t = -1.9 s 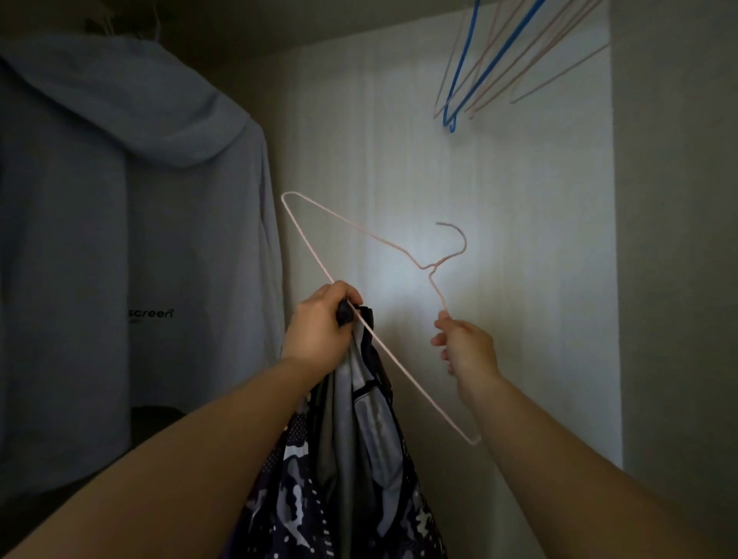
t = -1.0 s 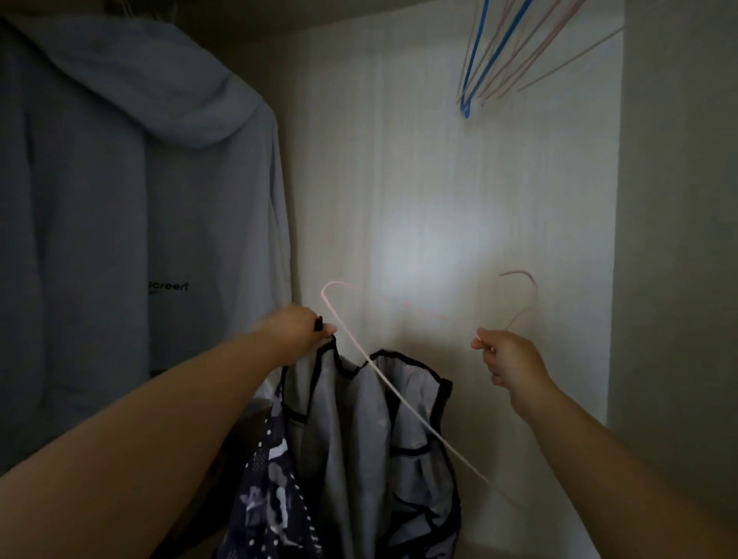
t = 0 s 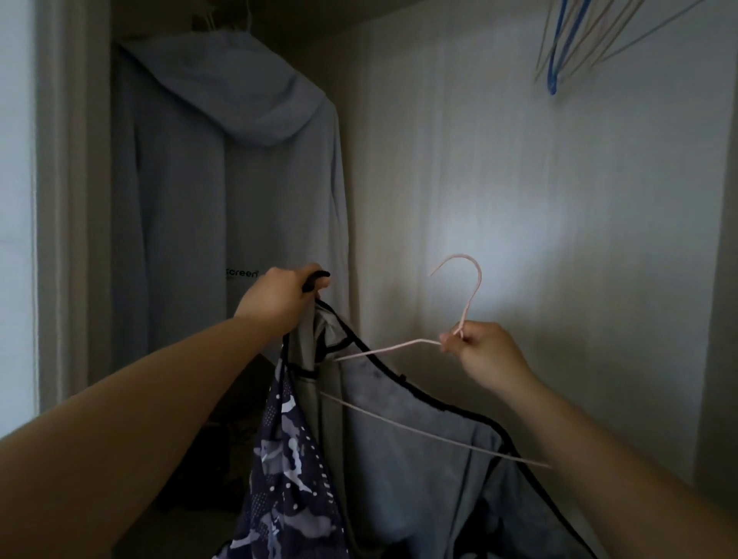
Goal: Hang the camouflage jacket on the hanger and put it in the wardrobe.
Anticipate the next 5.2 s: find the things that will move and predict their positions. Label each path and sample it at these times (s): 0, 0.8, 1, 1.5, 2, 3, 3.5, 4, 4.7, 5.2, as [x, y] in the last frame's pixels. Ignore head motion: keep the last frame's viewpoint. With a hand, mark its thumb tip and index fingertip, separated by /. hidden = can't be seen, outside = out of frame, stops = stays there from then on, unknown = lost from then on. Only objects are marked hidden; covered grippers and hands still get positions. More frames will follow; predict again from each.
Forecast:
camouflage jacket: [363, 455] [337, 461] [336, 467] [344, 452] [373, 461] [387, 467] [378, 457] [381, 465] [369, 462] [359, 468]
pink wire hanger: [438, 380] [403, 377] [403, 381] [432, 362] [454, 368] [376, 334] [351, 306] [347, 334] [370, 346] [368, 351]
left hand: [318, 278]/[322, 280] [311, 276]/[305, 272] [321, 292]/[311, 303] [379, 367]/[382, 343] [402, 314]/[381, 327] [372, 302]/[366, 315] [334, 282]/[339, 292] [337, 305]/[331, 311] [360, 321]/[357, 324] [357, 315]/[359, 320]
right hand: [440, 333]/[441, 353] [409, 334]/[413, 348] [413, 339]/[413, 351] [452, 317]/[438, 325] [462, 318]/[452, 333] [450, 339]/[467, 319] [438, 421]/[450, 427] [489, 369]/[491, 385] [486, 312]/[489, 332] [434, 317]/[434, 316]

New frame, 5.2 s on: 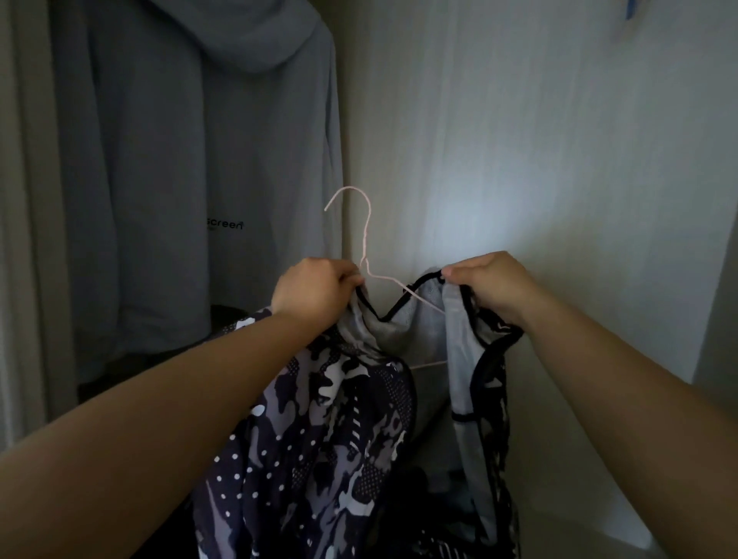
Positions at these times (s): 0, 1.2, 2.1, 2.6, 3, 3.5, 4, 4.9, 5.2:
camouflage jacket: [357, 426] [379, 401] [390, 382] [383, 369] [390, 372] [402, 362] [412, 347] [401, 313] [418, 286]
pink wire hanger: [369, 305] [397, 283] [410, 240] [395, 227] [410, 241] [416, 257] [447, 231] [407, 164] [437, 100]
left hand: [359, 266]/[359, 272] [330, 225]/[340, 229] [338, 215]/[334, 238] [328, 212]/[323, 227] [346, 219]/[343, 222] [352, 178]/[355, 197] [389, 199]/[376, 210] [335, 137]/[326, 162] [353, 102]/[344, 86]
right hand: [442, 271]/[440, 271] [440, 257]/[440, 267] [464, 221]/[478, 217] [461, 198]/[466, 218] [439, 226]/[456, 240] [432, 222]/[425, 226] [477, 186]/[470, 193] [498, 176]/[500, 206] [511, 115]/[518, 134]

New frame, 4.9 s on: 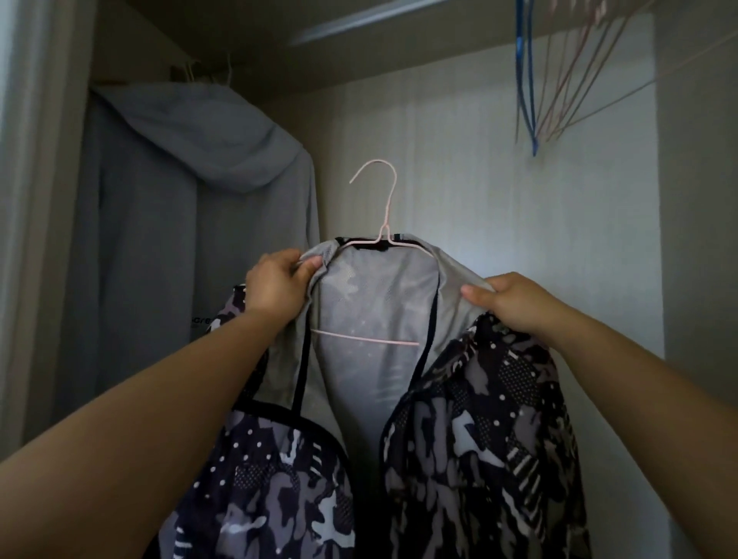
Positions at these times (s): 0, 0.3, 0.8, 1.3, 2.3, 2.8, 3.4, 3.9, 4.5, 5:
camouflage jacket: [381, 415] [397, 387] [372, 364] [358, 325] [349, 228] [350, 234] [331, 252] [305, 270] [252, 266] [235, 267]
pink wire hanger: [378, 277] [401, 227] [365, 194] [363, 146] [358, 45] [368, 76] [344, 83] [311, 95] [266, 95] [279, 96]
left hand: [315, 255]/[307, 274] [330, 232]/[322, 215] [428, 314]/[351, 240] [357, 242]/[305, 187] [343, 155]/[302, 83] [348, 163]/[318, 105] [314, 175]/[294, 114] [311, 245]/[307, 221] [267, 224]/[256, 191] [277, 260]/[268, 227]
right hand: [456, 287]/[461, 310] [460, 238]/[469, 248] [396, 210]/[395, 213] [362, 161]/[365, 171] [342, 59]/[351, 77] [357, 83]/[360, 97] [312, 104]/[331, 92] [254, 108]/[270, 112] [202, 94]/[218, 102] [233, 137]/[246, 130]

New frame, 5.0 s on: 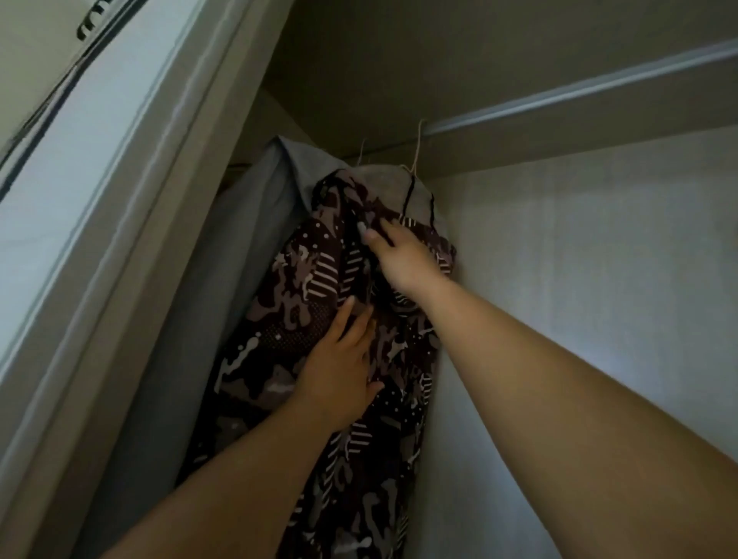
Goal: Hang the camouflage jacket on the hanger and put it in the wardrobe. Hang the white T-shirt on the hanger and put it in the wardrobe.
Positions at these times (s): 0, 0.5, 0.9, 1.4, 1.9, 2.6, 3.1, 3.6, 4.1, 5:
camouflage jacket: [329, 369] [351, 418] [351, 418] [351, 418] [351, 418] hidden hidden hidden hidden hidden
left hand: [390, 379]/[383, 330] [420, 490]/[412, 424] outside/[420, 501] outside unknown
right hand: [365, 223]/[376, 216] [475, 398]/[482, 373] outside/[529, 526] outside unknown

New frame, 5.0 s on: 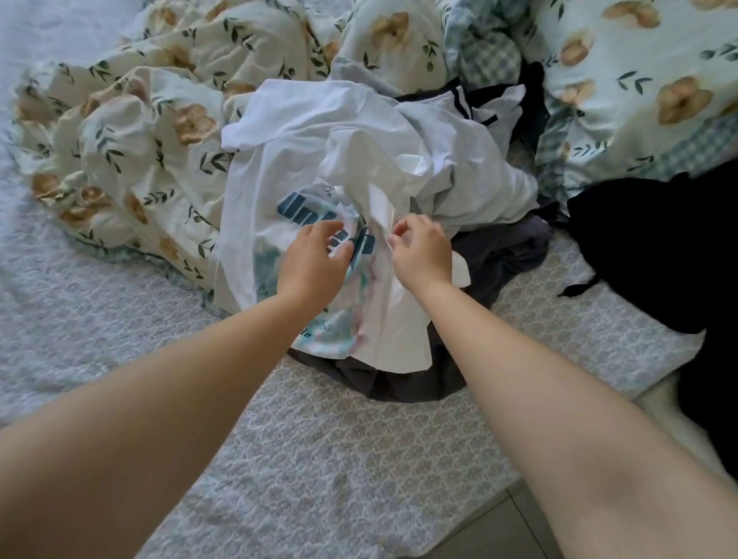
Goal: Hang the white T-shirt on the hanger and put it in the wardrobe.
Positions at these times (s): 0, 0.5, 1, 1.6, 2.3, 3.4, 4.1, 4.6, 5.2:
white printed T-shirt: [334, 219] [339, 224] [323, 250] [334, 276] [461, 411] outside hidden hidden hidden
left hand: [348, 236]/[341, 219] [365, 265]/[370, 243] [372, 374]/[391, 355] [382, 324]/[393, 256] [428, 422]/[429, 369] unknown
right hand: [393, 234]/[394, 236] [378, 283]/[382, 296] [392, 282]/[419, 271] [417, 307]/[426, 291] outside/[734, 446] unknown

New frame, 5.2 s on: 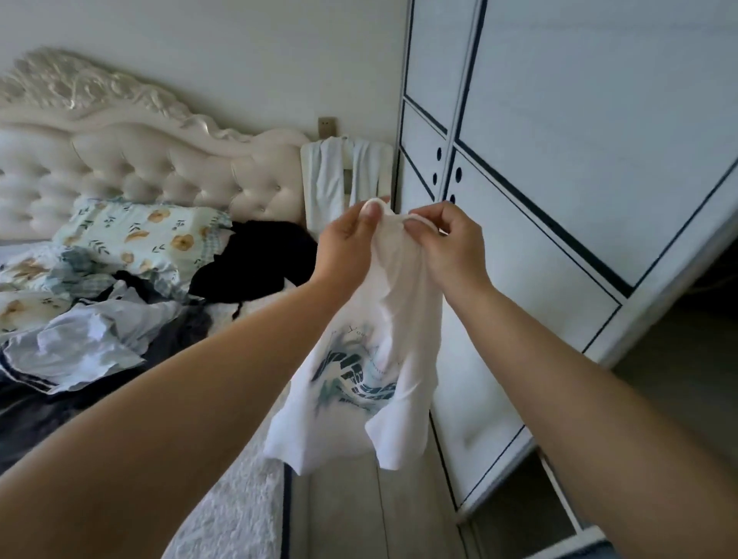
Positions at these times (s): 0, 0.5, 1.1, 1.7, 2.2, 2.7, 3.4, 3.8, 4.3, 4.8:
white printed T-shirt: [369, 346] [491, 430] outside hidden hidden hidden hidden hidden hidden hidden
left hand: [371, 201]/[386, 197] [548, 167]/[566, 215] unknown
right hand: [407, 218]/[409, 217] [576, 181]/[584, 184] unknown

